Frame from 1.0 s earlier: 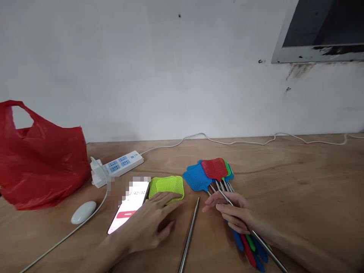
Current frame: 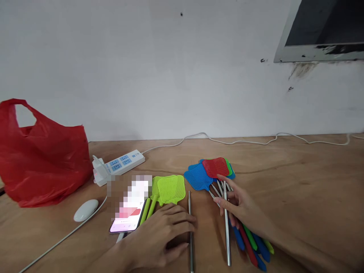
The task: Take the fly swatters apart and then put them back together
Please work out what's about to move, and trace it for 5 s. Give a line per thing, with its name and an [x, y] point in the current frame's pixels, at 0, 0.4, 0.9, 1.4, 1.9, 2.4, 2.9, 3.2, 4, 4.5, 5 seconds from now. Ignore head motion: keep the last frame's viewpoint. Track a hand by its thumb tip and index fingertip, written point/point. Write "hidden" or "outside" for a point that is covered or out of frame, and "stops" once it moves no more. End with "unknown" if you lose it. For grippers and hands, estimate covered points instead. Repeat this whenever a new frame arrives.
metal rod: [191, 232] [188, 228] [189, 229] [188, 229] [187, 229] [187, 229] [185, 229] [185, 228] [183, 227] [188, 229] [188, 230]
metal rod: [226, 224] [193, 228] [193, 228] [193, 228] [194, 228] [192, 227] stops
blue fly swatter head: [198, 177] [198, 177] [198, 177] [198, 177] [202, 162] [225, 156] [237, 158] [225, 159] [240, 163] stops
metal rod: hidden hidden [215, 199] [215, 199] [217, 192] [227, 195] [227, 198] [220, 198] [224, 195] stops
blue handle grip: [239, 238] [239, 238] [239, 238] [239, 238] [239, 233] [231, 239] [218, 237] [217, 240] [210, 231] stops
left hand: [185, 250]/[199, 240] [181, 236]/[192, 226] [183, 235]/[199, 231] [169, 219]/[186, 200] [167, 225]/[200, 213] [170, 222]/[196, 209] [172, 221]/[194, 206] [172, 222]/[193, 206] [172, 227]/[199, 218] [178, 224]/[198, 219] [182, 222]/[202, 218]
right hand: [213, 196]/[215, 179] [218, 198]/[211, 191] [219, 208]/[214, 206] [222, 209]/[213, 203] [219, 198]/[219, 193] [223, 180]/[219, 184] [223, 183]/[227, 190] [223, 181]/[215, 184] [227, 178]/[223, 185] stops

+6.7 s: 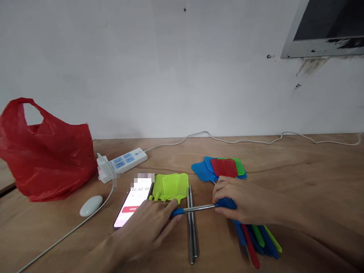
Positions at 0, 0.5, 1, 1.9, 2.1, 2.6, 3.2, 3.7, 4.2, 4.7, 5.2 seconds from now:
blue fly swatter head: [227, 203] [246, 193] [260, 194] [261, 197] [259, 205] [253, 208] [259, 208] [263, 203] [248, 208] [237, 202] [234, 179]
metal rod: [199, 208] [198, 215] [198, 216] [200, 220] [202, 227] [202, 229] [207, 230] [205, 225] [193, 215] [192, 212] [195, 199]
blue handle grip: [176, 213] hidden hidden [119, 230] [129, 233] [135, 234] [131, 230] [127, 231] [157, 221] [170, 217] [173, 212]
left hand: [180, 216]/[177, 216] [189, 222]/[182, 226] [174, 221]/[165, 233] [180, 225]/[172, 234] [187, 229]/[179, 237] [197, 233]/[193, 239] [195, 232]/[185, 242] [191, 230]/[184, 235] [160, 223]/[154, 231] [176, 218]/[170, 225] [177, 214]/[178, 219]
right hand: [216, 212]/[214, 213] [209, 218]/[215, 225] [227, 212]/[234, 224] [225, 217]/[227, 229] [221, 223]/[222, 233] [215, 230]/[214, 234] [222, 229]/[221, 236] [223, 223]/[225, 232] [246, 198]/[241, 179] [233, 195]/[231, 190] [226, 202]/[223, 197]

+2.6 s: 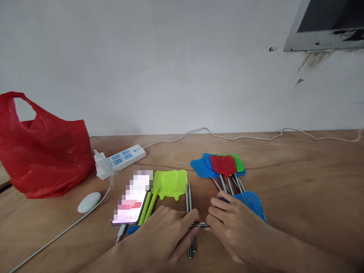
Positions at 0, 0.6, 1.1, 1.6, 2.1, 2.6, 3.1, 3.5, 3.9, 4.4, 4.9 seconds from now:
blue fly swatter head: [252, 204] [258, 205] [262, 200] [247, 204] [236, 199] [233, 175] [275, 154] [223, 155] [206, 159] [190, 177] [185, 197]
metal rod: [201, 224] [205, 226] [203, 220] [191, 211] [191, 208] [194, 195] [228, 177] [217, 219] [242, 223] [246, 226] [258, 241]
blue handle grip: [133, 229] [129, 225] [125, 227] [155, 217] [167, 213] [170, 208] [167, 223] [163, 197] [160, 202] [156, 210] [149, 223]
left hand: [195, 229]/[191, 234] [193, 227]/[183, 238] [189, 225]/[183, 230] [159, 218]/[152, 226] [175, 214]/[168, 220] [175, 210]/[176, 215] [182, 210]/[165, 237] [163, 197]/[163, 184] [166, 197]/[164, 186] [169, 187]/[173, 165] [162, 189]/[172, 189]
right hand: [213, 225]/[212, 229] [220, 225]/[219, 231] [222, 218]/[223, 227] [245, 194]/[240, 175] [232, 192]/[230, 187] [225, 198]/[221, 193] [243, 168]/[243, 173] [212, 186]/[210, 199] [216, 180]/[211, 189] [215, 193]/[223, 211] [209, 208]/[226, 228]

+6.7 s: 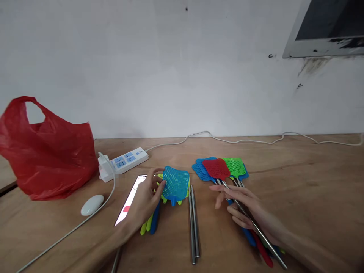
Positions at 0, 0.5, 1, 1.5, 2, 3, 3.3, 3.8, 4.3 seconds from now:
metal rod: [254, 224] [251, 222] [244, 223] [210, 234] [202, 235] [202, 217] [202, 217] [202, 221] [202, 221]
left hand: [165, 181]/[165, 172] [176, 198]/[178, 196] [182, 209]/[185, 208] [185, 223]/[196, 218] [190, 226]/[197, 215] [190, 230]/[199, 209] [191, 232]/[199, 208] [191, 230]/[198, 206] [190, 225]/[197, 214]
right hand: [222, 187]/[211, 188] [227, 184]/[219, 176] [220, 189]/[213, 190] [220, 211]/[220, 212] outside/[228, 254] [211, 245]/[205, 224] [212, 234]/[196, 215] [219, 210]/[210, 206] [230, 193]/[231, 196]

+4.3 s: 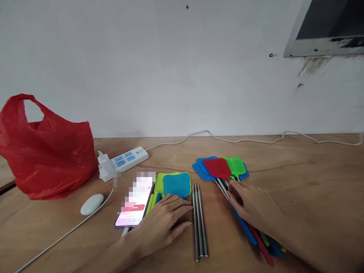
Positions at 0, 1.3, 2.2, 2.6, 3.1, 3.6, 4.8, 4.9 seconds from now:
red fly swatter: [218, 168] [243, 159] [233, 168] [233, 193] [253, 189] [257, 184] [257, 199] [258, 192]
red handle grip: [262, 246] [211, 223] [180, 207] [184, 208] [186, 208] hidden [126, 243] [121, 241]
left hand: [190, 224]/[197, 214] [188, 218]/[194, 219] [189, 207]/[187, 212] [186, 210]/[190, 211] [191, 213]/[191, 215] [178, 217]/[174, 225] [198, 225]/[190, 238] [194, 225]/[186, 235]
right hand: [231, 193]/[231, 195] [234, 174]/[229, 183] [249, 178]/[232, 167] [227, 194]/[218, 188] [219, 203]/[219, 206] unknown

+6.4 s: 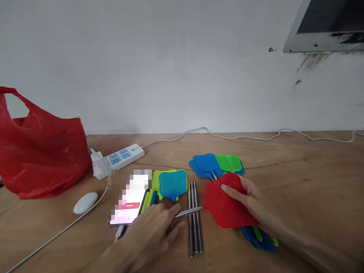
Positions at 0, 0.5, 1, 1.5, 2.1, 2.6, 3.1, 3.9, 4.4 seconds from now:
red fly swatter: [230, 201] [237, 193] [257, 198] [247, 165] [197, 166] [211, 159] [192, 196] [188, 213] [189, 218]
red handle grip: hidden [170, 212] [184, 217] [161, 210] [156, 212] [153, 226] [153, 226] [153, 226] hidden
left hand: [180, 220]/[176, 223] [180, 216]/[178, 213] [179, 220]/[184, 223] [166, 208]/[164, 220] [163, 196]/[151, 207] [168, 182]/[169, 172] [177, 193]/[181, 175] [180, 195]/[179, 211] [176, 208]/[186, 203]
right hand: [220, 184]/[222, 189] [228, 175]/[228, 180] [209, 214]/[201, 206] [238, 190]/[223, 192] [231, 200]/[212, 194] [223, 193]/[228, 187] [224, 207]/[215, 217] [217, 221]/[232, 250] [219, 224]/[232, 251]

